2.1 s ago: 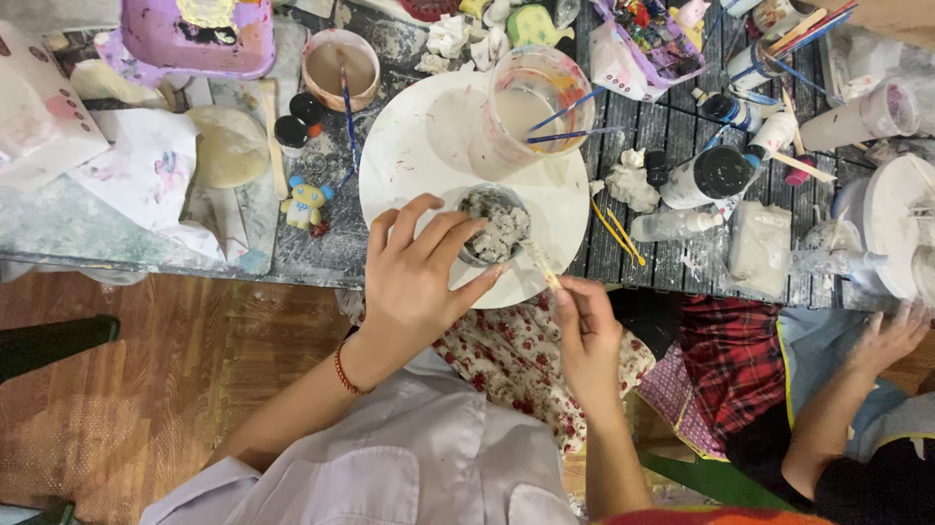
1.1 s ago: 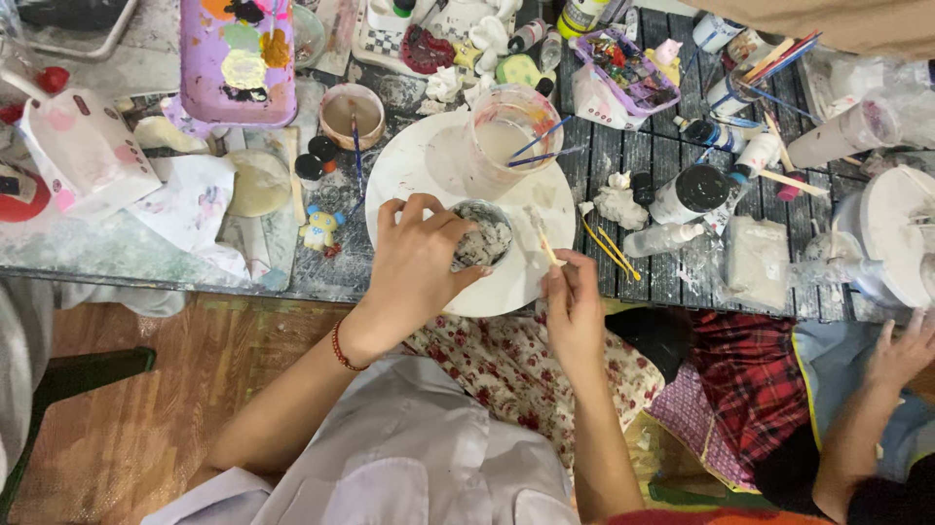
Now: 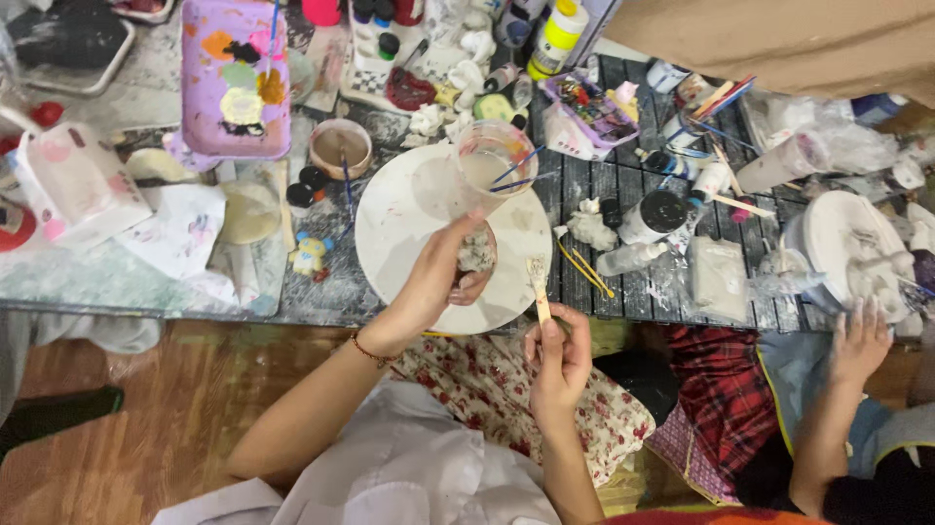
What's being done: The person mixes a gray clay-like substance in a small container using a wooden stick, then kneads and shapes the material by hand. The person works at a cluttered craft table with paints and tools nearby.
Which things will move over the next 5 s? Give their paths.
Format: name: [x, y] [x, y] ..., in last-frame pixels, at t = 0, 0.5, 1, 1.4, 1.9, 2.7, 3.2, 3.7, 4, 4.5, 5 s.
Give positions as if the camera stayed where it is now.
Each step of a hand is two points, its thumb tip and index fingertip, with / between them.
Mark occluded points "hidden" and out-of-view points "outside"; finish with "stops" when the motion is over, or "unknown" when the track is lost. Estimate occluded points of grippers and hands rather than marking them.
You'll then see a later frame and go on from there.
wooden stirring stick: [541, 296] [554, 305] [559, 298] [561, 308] [564, 317] [562, 319] [562, 336] [564, 344] [570, 335] [567, 333] [562, 333]
lump of gray clay: [475, 251] [501, 252] [520, 263] [512, 257] [506, 273] [501, 267] [502, 297] [509, 303] [511, 304] [510, 282] [501, 275]
left hand: [472, 213]/[476, 263] [497, 213]/[502, 262] [557, 318]/[525, 249] [569, 306]/[524, 237] [563, 313]/[525, 261] [556, 308]/[527, 253] [554, 342]/[519, 311] [558, 345]/[522, 313] [559, 346]/[528, 308] [563, 327]/[530, 285] [559, 318]/[519, 275]
right hand: [550, 325]/[549, 310] [562, 335]/[559, 318] [567, 338]/[567, 322] [566, 346]/[564, 332] [563, 355]/[570, 341] [567, 357]/[558, 346] [566, 357]/[548, 364] [583, 361]/[545, 379] [580, 358]/[550, 376] [574, 357]/[548, 363] [565, 358]/[547, 375]

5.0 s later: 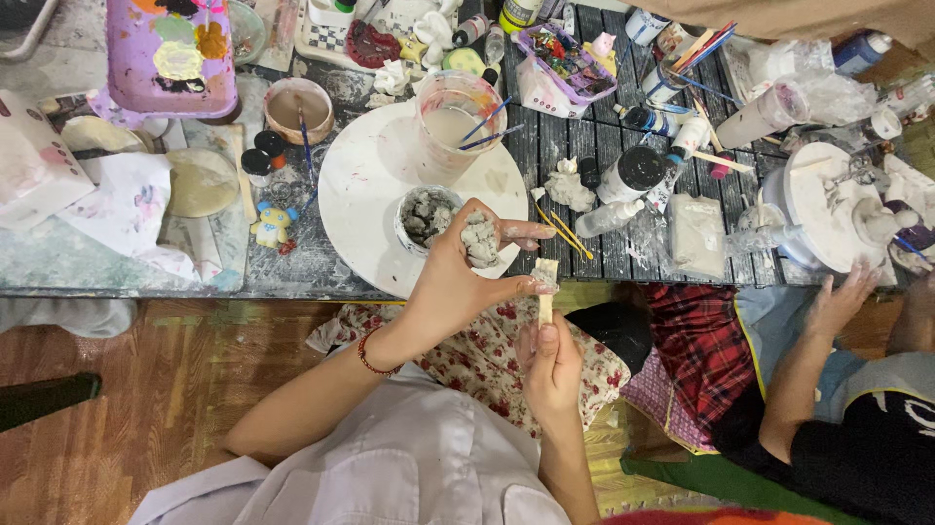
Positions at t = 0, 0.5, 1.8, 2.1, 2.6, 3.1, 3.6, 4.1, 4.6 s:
wooden stirring stick: [545, 300] [532, 324] [542, 290] [529, 255] [490, 232] [505, 261] stops
lump of gray clay: [479, 241] [473, 225] [472, 215] [437, 203] [446, 233] [513, 223] [537, 184] [557, 137] [590, 181]
left hand: [540, 284]/[498, 241] [532, 251]/[499, 221] [486, 237]/[487, 170] [462, 229]/[456, 168] [467, 255]/[464, 214] [520, 248]/[525, 204] [536, 201]/[551, 167] [567, 187]/[579, 122] [566, 175]/[622, 118]
right hand: [548, 326]/[530, 343] [540, 342]/[522, 353] [545, 309]/[526, 326] [529, 282]/[515, 280] [498, 246]/[506, 223] [523, 254]/[527, 235] [551, 232]/[542, 216] [565, 194]/[586, 156] [564, 214]/[600, 178]

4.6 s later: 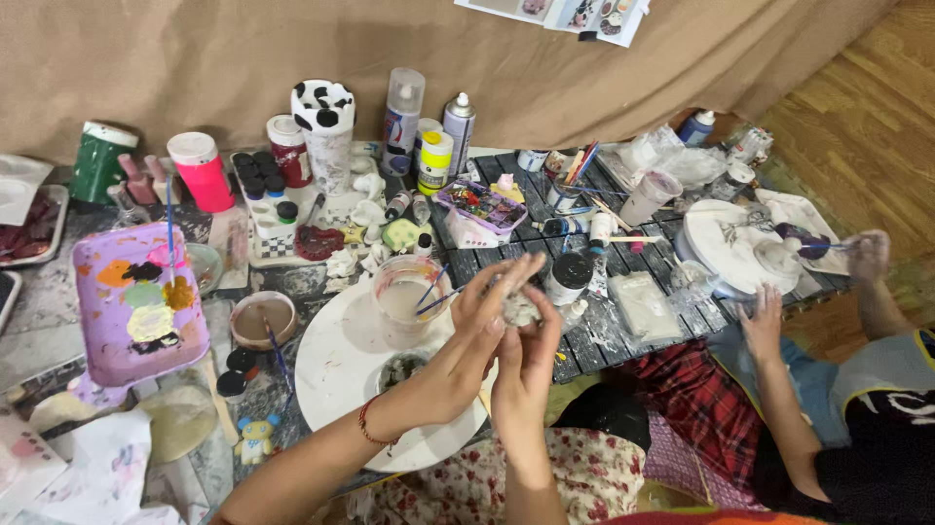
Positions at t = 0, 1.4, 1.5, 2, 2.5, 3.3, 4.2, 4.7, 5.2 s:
lump of gray clay: [519, 308] [551, 352] [551, 354] [557, 358] [544, 343] [540, 351] [577, 357] [554, 348] [558, 362]
left hand: [496, 322]/[522, 262] [547, 373]/[547, 340] [548, 378]/[548, 344] [547, 382]/[537, 359] [524, 354]/[521, 334] [537, 344]/[524, 316] [531, 372]/[547, 317] [535, 376]/[565, 317] [551, 371]/[527, 330]
right hand: [510, 333]/[528, 296] [576, 355]/[547, 336] [577, 357]/[548, 336] [574, 359]/[551, 339] [572, 345]/[553, 325] [572, 373]/[550, 330] [611, 369]/[577, 349] [570, 366]/[551, 331] [574, 375]/[554, 342]

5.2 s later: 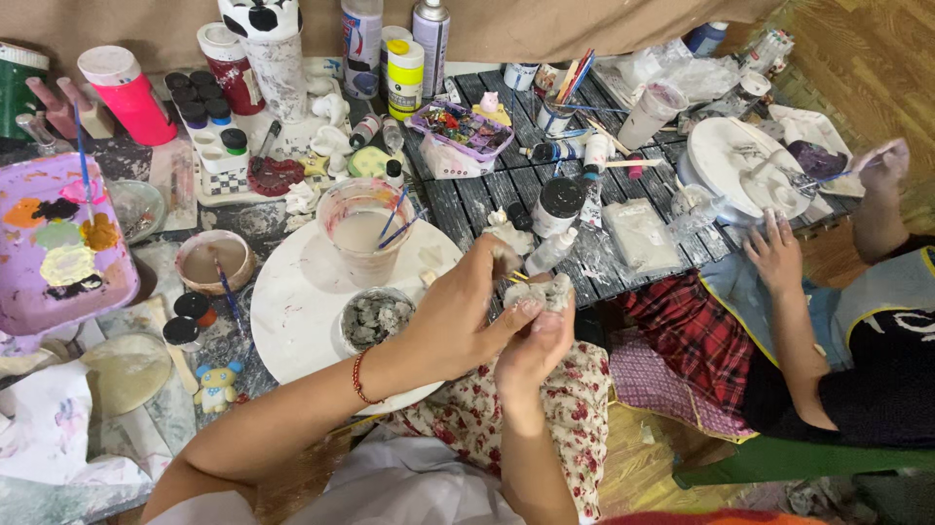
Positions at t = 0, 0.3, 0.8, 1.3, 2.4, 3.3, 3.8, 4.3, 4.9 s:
lump of gray clay: [539, 296] [543, 305] [547, 305] [540, 292] [520, 272] [535, 279] [524, 286] [519, 280] [523, 291]
left hand: [529, 306]/[505, 262] [536, 332]/[531, 282] [530, 325]/[533, 291] [529, 310]/[528, 287] [522, 288]/[509, 267] [518, 303]/[514, 273] [512, 282]/[522, 245] [527, 291]/[528, 261] [523, 301]/[514, 273]
right hand: [557, 309]/[537, 274] [570, 324]/[541, 290] [557, 313]/[543, 287] [548, 296]/[536, 291] [552, 283]/[533, 257] [558, 294]/[533, 264] [540, 292]/[527, 263] [548, 285]/[541, 252] [535, 297]/[532, 257]

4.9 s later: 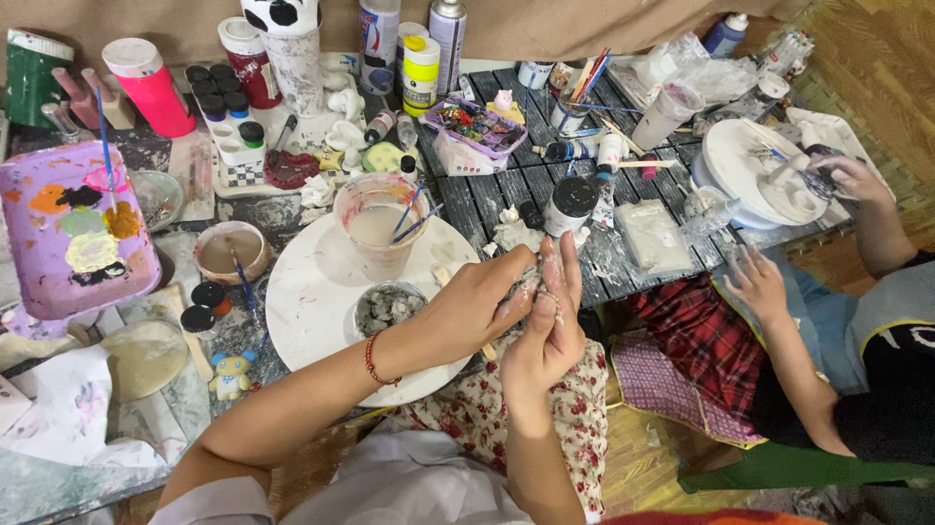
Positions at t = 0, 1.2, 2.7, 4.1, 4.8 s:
lump of gray clay: [533, 287] [526, 276] [553, 298] [531, 285] [525, 272]
left hand: [534, 298]/[524, 269] [530, 280]/[518, 259] [533, 295]/[531, 271] [514, 294]/[534, 245] [531, 295]/[523, 246]
right hand: [546, 294]/[543, 254] [580, 283]/[561, 248] [562, 306]/[546, 287] [535, 283]/[533, 243] [515, 296]/[541, 246]

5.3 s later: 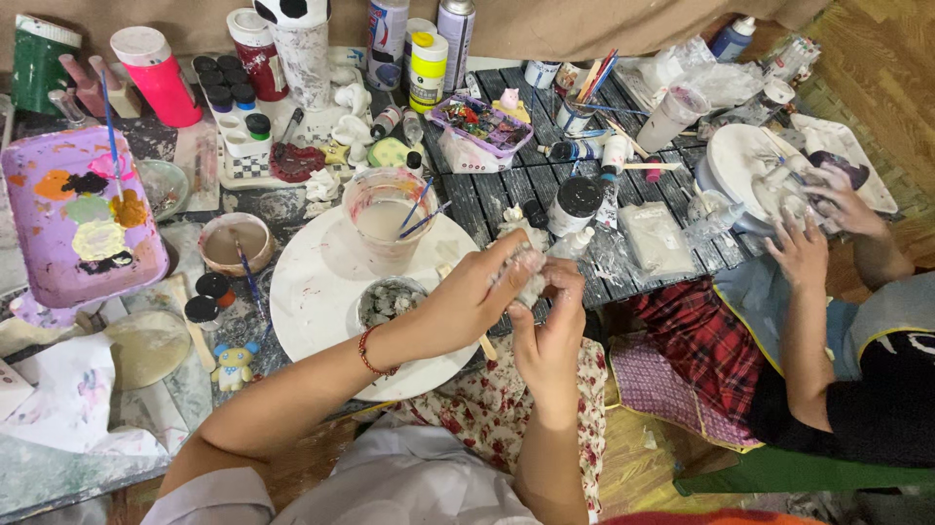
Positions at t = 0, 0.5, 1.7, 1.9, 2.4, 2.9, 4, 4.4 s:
lump of gray clay: [529, 281] [531, 288] [531, 288] [524, 289] [562, 295] [552, 303] [536, 291] [543, 293]
left hand: [532, 267]/[531, 254] [500, 277]/[528, 252] [515, 279]/[537, 247] [498, 259]/[526, 257] [542, 295]/[534, 282] [536, 298]/[531, 302] [528, 280]/[509, 284] [547, 304]/[533, 271]
right hand: [509, 296]/[544, 272] [526, 301]/[547, 249] [546, 294]/[544, 254] [527, 302]/[539, 261] [562, 298]/[581, 281] [557, 312]/[548, 293] [539, 302]/[535, 269] [553, 304]/[536, 257]

